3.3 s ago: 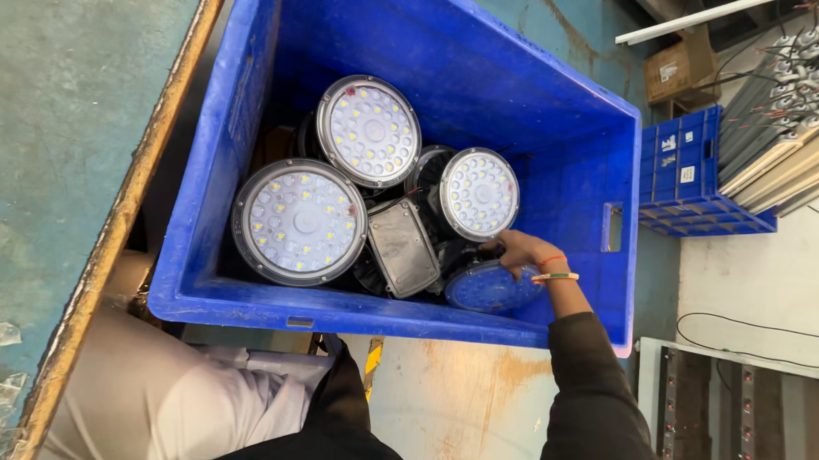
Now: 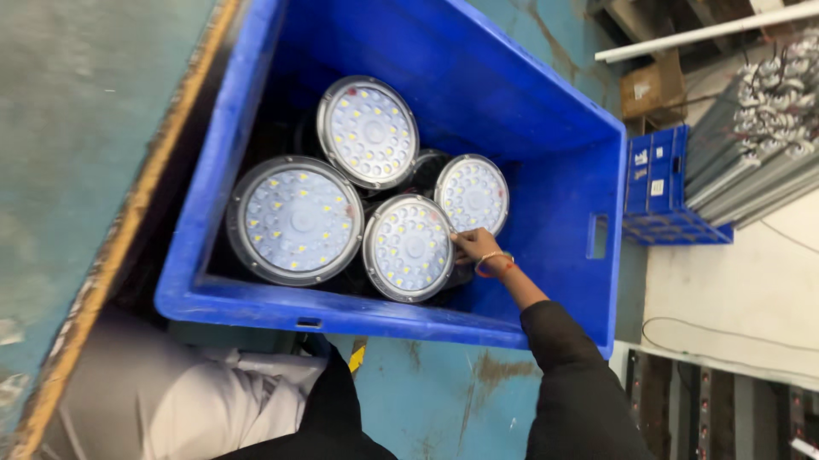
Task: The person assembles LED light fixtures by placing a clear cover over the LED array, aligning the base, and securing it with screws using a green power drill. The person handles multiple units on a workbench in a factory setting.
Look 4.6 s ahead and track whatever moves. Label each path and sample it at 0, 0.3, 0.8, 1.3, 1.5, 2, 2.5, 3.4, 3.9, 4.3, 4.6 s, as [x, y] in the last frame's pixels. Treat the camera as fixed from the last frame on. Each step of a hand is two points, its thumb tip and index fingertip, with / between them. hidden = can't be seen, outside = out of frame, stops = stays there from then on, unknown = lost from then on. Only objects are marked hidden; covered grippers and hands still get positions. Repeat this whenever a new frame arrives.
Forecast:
round LED fixture with clear cover fitted: [408, 248] [386, 255] [386, 255] [386, 255] [386, 255] hidden hidden hidden hidden hidden hidden
right hand: [451, 239]/[450, 246] [471, 214]/[468, 217] [500, 221]/[498, 213] [316, 86]/[307, 50] outside outside outside outside outside unknown

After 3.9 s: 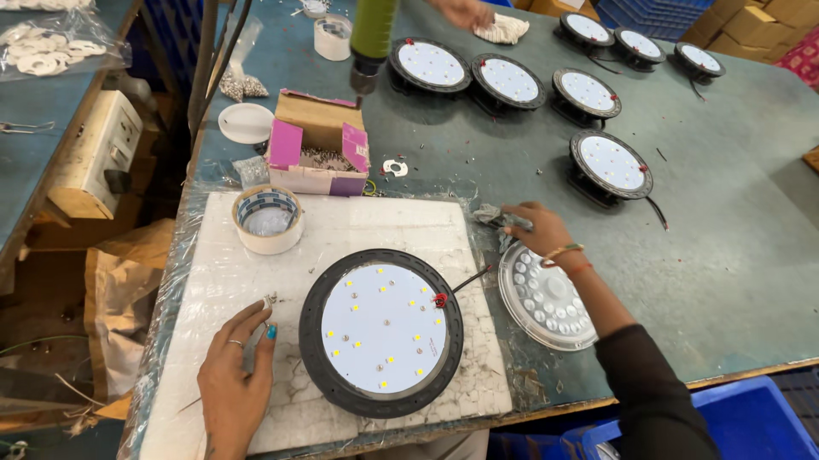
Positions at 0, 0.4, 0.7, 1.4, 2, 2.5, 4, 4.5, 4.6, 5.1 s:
black round LED fixture with cable, no cover: [381, 331] [381, 331] [374, 338] [379, 329] [404, 316] [402, 309] [396, 333] [386, 329] stops
small grey wiping rag: [504, 220] [408, 283] [371, 338] [453, 344] [443, 273] [419, 285] [371, 277] [370, 300] [379, 262] [307, 314]
left hand: [269, 333]/[266, 309] [287, 334]/[285, 305] [307, 331]/[297, 297] [304, 321]/[297, 289] [357, 397]/[339, 359] [347, 291]/[331, 257] [318, 306]/[314, 283] [305, 303]/[289, 284] stops
right hand: [506, 225]/[503, 205] [446, 290]/[439, 285] [417, 341]/[375, 325] [489, 342]/[468, 325] [456, 262]/[436, 244] [431, 322]/[398, 297] [401, 297]/[375, 287] [415, 317]/[383, 311] [415, 288]/[386, 279] [363, 322]/[332, 318]

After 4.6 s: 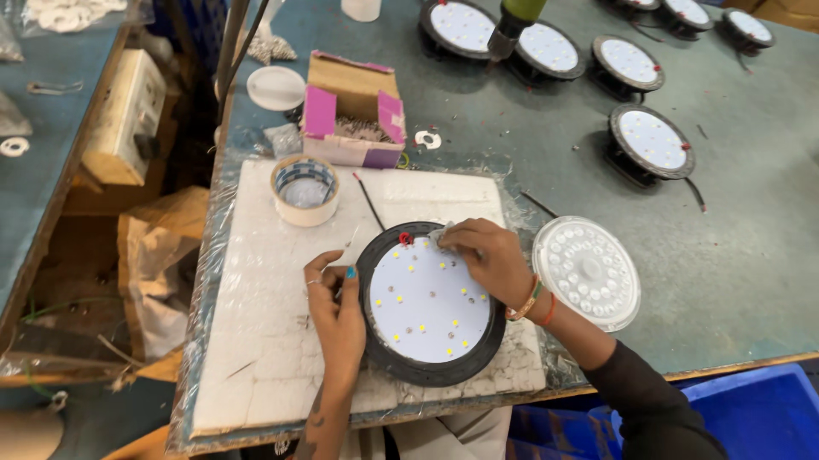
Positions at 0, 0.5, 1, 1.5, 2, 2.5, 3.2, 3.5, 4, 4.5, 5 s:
small grey wiping rag: [443, 238] [383, 286] [400, 289] [395, 333] [421, 323] [429, 345] [502, 304] [453, 282] [483, 275] [505, 281] [458, 264]
left hand: [353, 275]/[339, 255] [352, 272]/[344, 252] [354, 273]/[347, 252] [354, 275]/[346, 254] [357, 275]/[348, 254] [359, 275]/[351, 253] [361, 277]/[355, 255] stops
right hand: [464, 264]/[436, 254] [414, 295]/[385, 290] [436, 309]/[406, 303] [435, 348]/[401, 344] [453, 347]/[420, 341] [464, 358]/[427, 354] [526, 308]/[498, 313] [480, 298]/[455, 289] [510, 287]/[482, 281] [535, 289]/[506, 290] [481, 284]/[452, 275]

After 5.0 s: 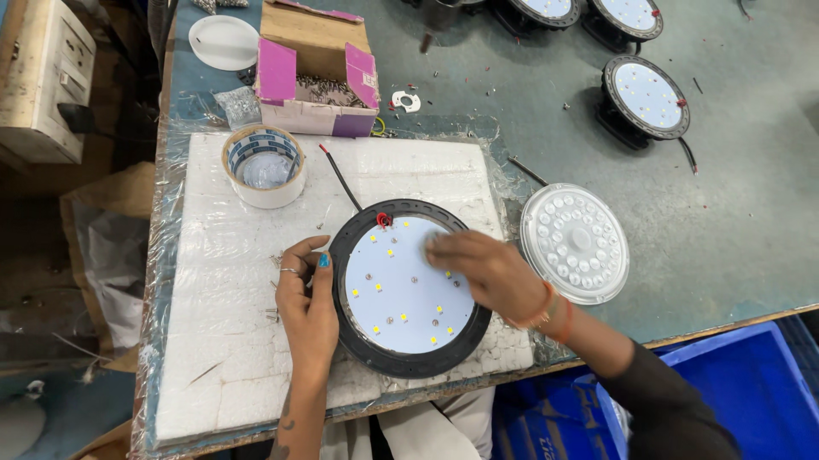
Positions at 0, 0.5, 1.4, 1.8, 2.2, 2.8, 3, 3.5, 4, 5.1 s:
black round LED fixture with cable, no cover: [409, 286] [412, 288] [407, 282] [407, 277] [406, 272] [406, 272] [406, 272] [406, 272] [409, 276] [439, 269]
small grey wiping rag: [436, 247] [394, 221] [641, 197] hidden hidden hidden hidden [650, 226] stops
clear round lens cover: [575, 241] [575, 241] [575, 241] [575, 241] [583, 251] [614, 238] [565, 251] [432, 320] [554, 199] [546, 215]
left hand: [325, 264]/[326, 243] [324, 264]/[327, 244] [332, 264]/[301, 226] [356, 267]/[331, 233] [362, 313]/[355, 294] [445, 358]/[448, 324] [480, 362]/[454, 300] [362, 357]/[329, 308] [342, 246]/[317, 217] [482, 267]/[487, 233]
right hand: [461, 268]/[430, 259] [421, 249]/[394, 236] [644, 216]/[626, 197] [578, 248]/[594, 202] [573, 245]/[595, 187] [650, 214]/[669, 186] [630, 226]/[641, 187] [501, 312]/[504, 260] [613, 228]/[615, 206] [462, 134]/[444, 184]

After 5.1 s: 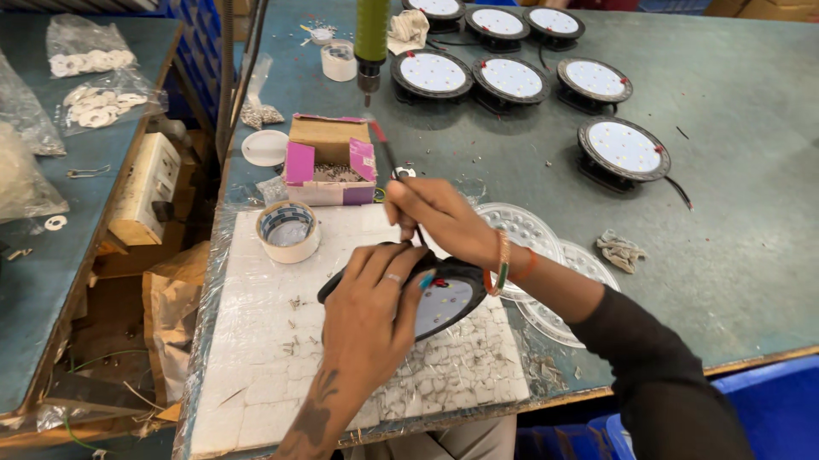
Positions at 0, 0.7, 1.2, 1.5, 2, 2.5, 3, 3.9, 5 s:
black round LED fixture with cable, no cover: [407, 291] [407, 297] [407, 298] [405, 298] [404, 313] [419, 367] [423, 355] [474, 355] [468, 346]
left hand: [420, 278]/[420, 252] [389, 257]/[403, 246] [390, 261]/[403, 249] [391, 261]/[405, 251] [408, 312]/[417, 289] [458, 404]/[440, 400] [457, 388]/[443, 379] [543, 379]/[544, 381] [528, 382]/[503, 306]
right hand: [396, 188]/[399, 225] [331, 176]/[366, 192] [336, 169]/[368, 188] [335, 169]/[368, 187] [369, 169]/[385, 201] [468, 355]/[469, 351] [500, 339]/[465, 334] [540, 348]/[532, 340] [537, 311]/[525, 292]

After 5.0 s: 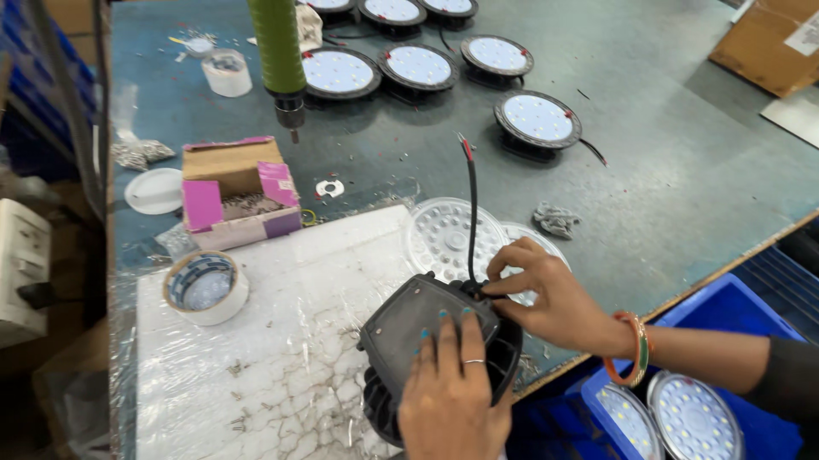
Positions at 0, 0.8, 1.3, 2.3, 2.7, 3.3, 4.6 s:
black round LED fixture with cable, no cover: [438, 360] [446, 342] [410, 335] [404, 345] [408, 360] [386, 376] [382, 385]
left hand: [505, 385]/[465, 315] [509, 373]/[481, 311] [445, 386]/[419, 312] [440, 383]/[410, 329] [460, 354]/[448, 339] [440, 417]/[390, 345] [407, 411]/[408, 376]
right hand: [498, 309]/[482, 292] [504, 309]/[486, 295] [462, 321]/[451, 322] [453, 322]/[432, 329] [471, 330]/[450, 318] [437, 317]/[421, 326] [454, 377]/[440, 371]

